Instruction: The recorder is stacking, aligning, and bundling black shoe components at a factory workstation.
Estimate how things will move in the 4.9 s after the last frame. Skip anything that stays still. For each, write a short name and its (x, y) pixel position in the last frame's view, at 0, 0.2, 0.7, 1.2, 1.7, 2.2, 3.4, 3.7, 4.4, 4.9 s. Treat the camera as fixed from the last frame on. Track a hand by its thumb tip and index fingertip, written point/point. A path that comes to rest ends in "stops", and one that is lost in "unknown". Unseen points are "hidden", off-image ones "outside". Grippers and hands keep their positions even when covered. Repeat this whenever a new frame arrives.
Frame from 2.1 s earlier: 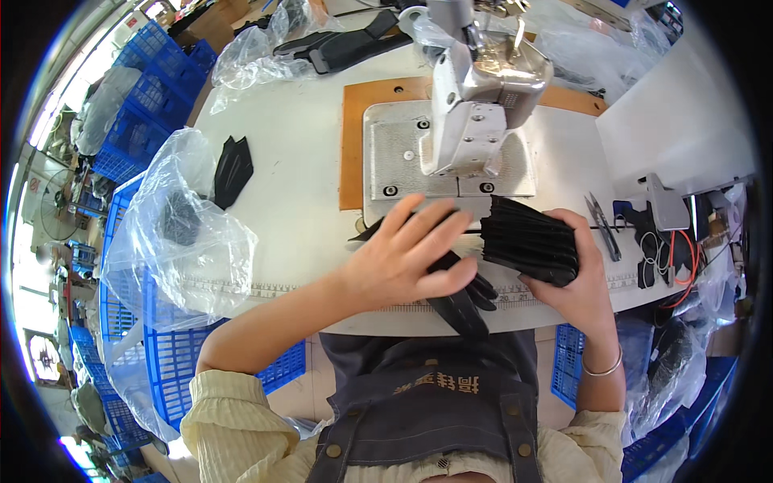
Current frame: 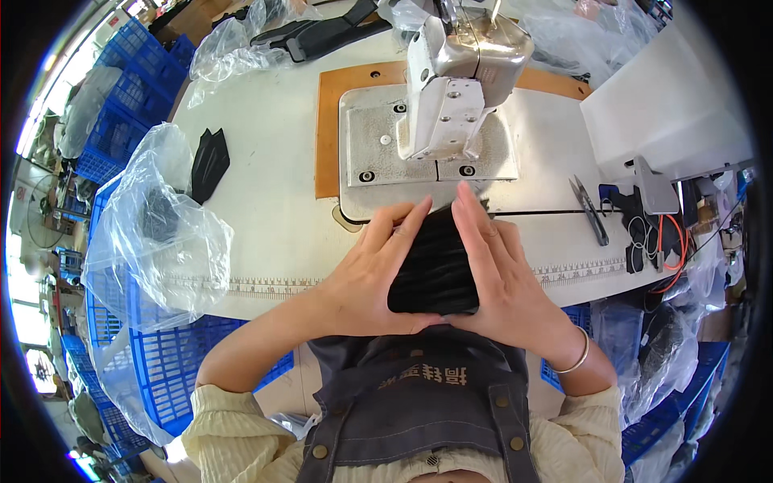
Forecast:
thick stack of black shoe pieces: (436, 263) (435, 265) (441, 294) (442, 271) (442, 257) (435, 263) (442, 288) (442, 282) (441, 283) (452, 275)
left hand: (422, 331)/(431, 199) (427, 323)/(428, 213) (437, 326)/(424, 229) (446, 333)/(426, 208) (446, 314)/(419, 201) (434, 317)/(409, 198) (429, 327)/(428, 219) (429, 322)/(434, 219) (435, 326)/(435, 218) (433, 316)/(439, 214)
right hand: (444, 315)/(444, 224) (447, 309)/(451, 202) (447, 316)/(449, 233) (459, 326)/(459, 208) (448, 302)/(456, 192) (447, 319)/(453, 219) (442, 332)/(447, 225) (441, 327)/(445, 218) (437, 337)/(436, 218) (448, 325)/(470, 219)

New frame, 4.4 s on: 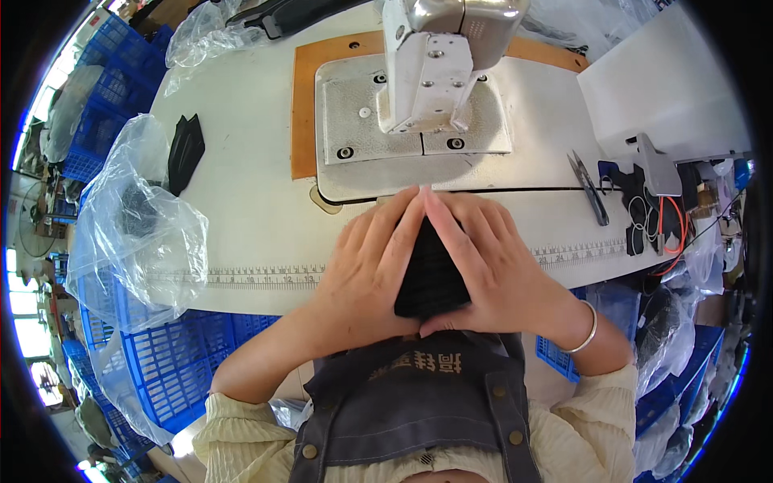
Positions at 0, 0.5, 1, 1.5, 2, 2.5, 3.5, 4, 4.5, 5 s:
thick stack of black shoe pieces: (431, 268) (442, 258) stops
left hand: (426, 312)/(422, 197) (424, 302)/(427, 193) (410, 311)/(425, 199) (419, 310)/(418, 198) unknown
right hand: (428, 325)/(423, 197) (439, 312)/(461, 198) (448, 330)/(487, 229) (466, 332)/(478, 315) (459, 327)/(478, 316) (455, 324)/(482, 314) (446, 327)/(471, 293) (438, 329)/(467, 253) (437, 325)/(464, 262) (442, 325)/(467, 264)

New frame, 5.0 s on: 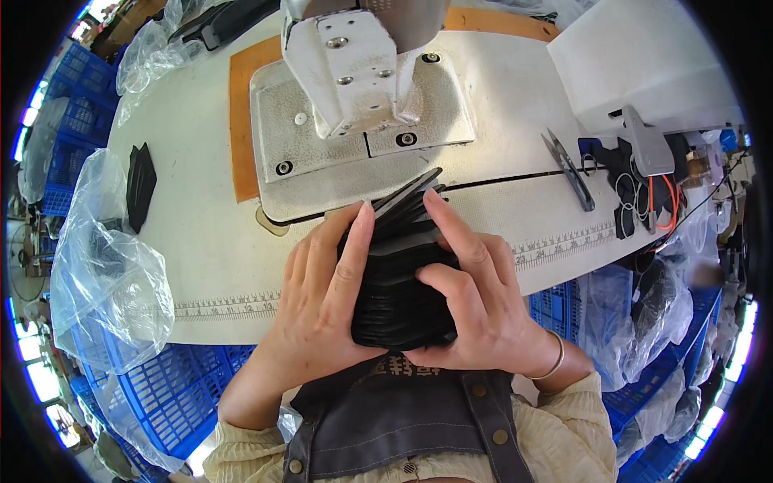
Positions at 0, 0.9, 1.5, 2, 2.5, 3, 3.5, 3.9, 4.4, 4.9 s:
thick stack of black shoe pieces: (403, 266) (427, 263) (437, 287) (452, 258) (450, 273) (456, 273) (447, 269) (439, 266) (410, 259) (408, 260)
few black shoe pieces: (141, 186) (141, 186) (145, 168) (167, 177) (163, 176) (174, 178) (160, 174) (147, 185) (346, 194) (374, 184)
left hand: (390, 328)/(374, 205) (427, 320)/(427, 221) (445, 310)/(440, 234) (446, 317)/(447, 211) (443, 313)/(441, 220) (448, 309)/(442, 224) (452, 299)/(458, 229) (429, 310)/(426, 223) (403, 322)/(416, 232) (402, 316)/(402, 224)
right hand: (415, 336)/(430, 275) (452, 320)/(452, 256) (174, 218)/(153, 188) (221, 181)/(190, 167) (202, 224)/(207, 190) (186, 190)/(198, 139) (164, 183)/(172, 138) (161, 177)/(141, 158) (394, 191)/(332, 163) (369, 195)/(338, 142)

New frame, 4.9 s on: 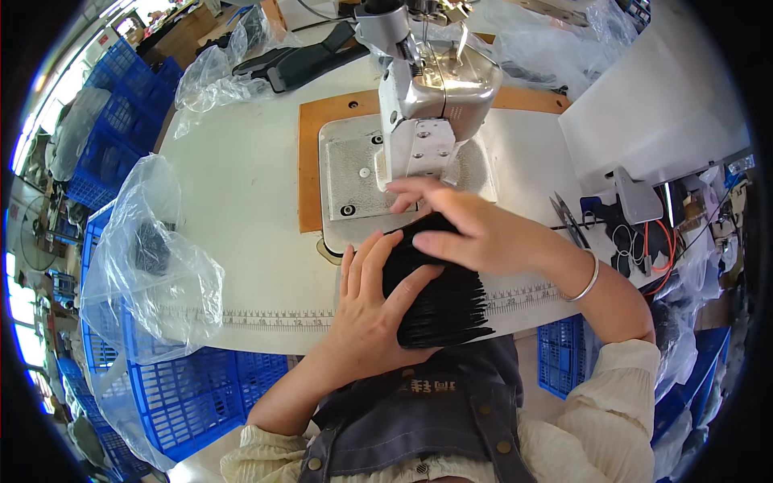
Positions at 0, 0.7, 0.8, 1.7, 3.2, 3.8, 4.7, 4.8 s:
thick stack of black shoe pieces: (440, 296) (449, 276) (450, 275) (440, 278) (421, 301) (433, 303) (446, 297) (447, 296)
single black shoe piece: hidden (559, 293) (533, 333) hidden hidden hidden hidden hidden
left hand: (428, 345)/(439, 265) (437, 319)/(439, 247) (435, 317)/(439, 238) (430, 339)/(410, 216) (415, 346)/(410, 236) (419, 341)/(424, 241) unknown
right hand: (418, 240)/(394, 196) (582, 307)/(579, 284) (562, 355)/(556, 324) (440, 335)/(448, 295) (425, 340)/(408, 232) (430, 355)/(434, 229) (596, 238)/(592, 228) (597, 232)/(594, 223)

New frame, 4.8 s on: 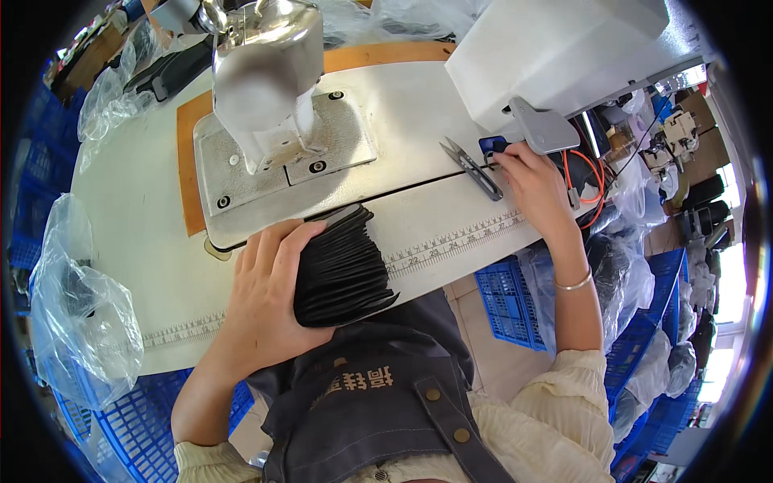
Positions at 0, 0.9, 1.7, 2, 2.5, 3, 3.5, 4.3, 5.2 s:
thick stack of black shoe pieces: (339, 269) (339, 266) (341, 254) (340, 254) (346, 255) (352, 264) (356, 262) (359, 259) (355, 288)
thin rubber band: hidden (385, 295) (329, 287) (328, 288) (341, 270) (399, 278) (399, 301) (371, 237) (350, 272)
left hand: (324, 318)/(317, 224) (329, 313)/(321, 221) (325, 307)/(325, 204) (335, 318)/(323, 201) (338, 303)/(327, 203) (339, 305)/(336, 219) (344, 307)/(337, 219) (343, 305)/(339, 221) (342, 333)/(324, 225)
right hand: (506, 171)/(500, 162) (403, 319)/(363, 297) (337, 298)/(320, 285) (342, 300)/(317, 284) (362, 291)/(326, 250) (461, 249)/(421, 207) (425, 349)/(434, 255) (344, 196)/(345, 176) (312, 238)/(322, 232)

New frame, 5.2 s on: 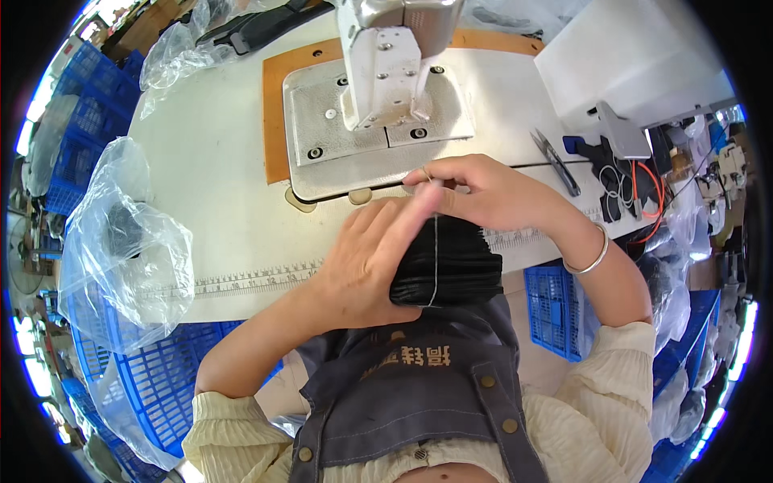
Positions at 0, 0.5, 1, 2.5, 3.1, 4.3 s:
thick stack of black shoe pieces: (444, 256) (425, 289) (445, 320) (419, 230) (424, 231) (425, 225)
thin rubber band: (436, 242) (400, 264) (420, 315) (408, 234) (406, 240) (391, 260)
left hand: (416, 302)/(431, 186) (388, 329)/(437, 259) (403, 346)/(461, 309) (411, 277)/(401, 137) (419, 281)/(419, 146) (410, 268)/(436, 192)
right hand: (408, 200)/(411, 199) (388, 219)/(407, 223) (505, 269)/(484, 247) (424, 298)/(408, 168) (425, 289)/(421, 164) (433, 269)/(435, 147)

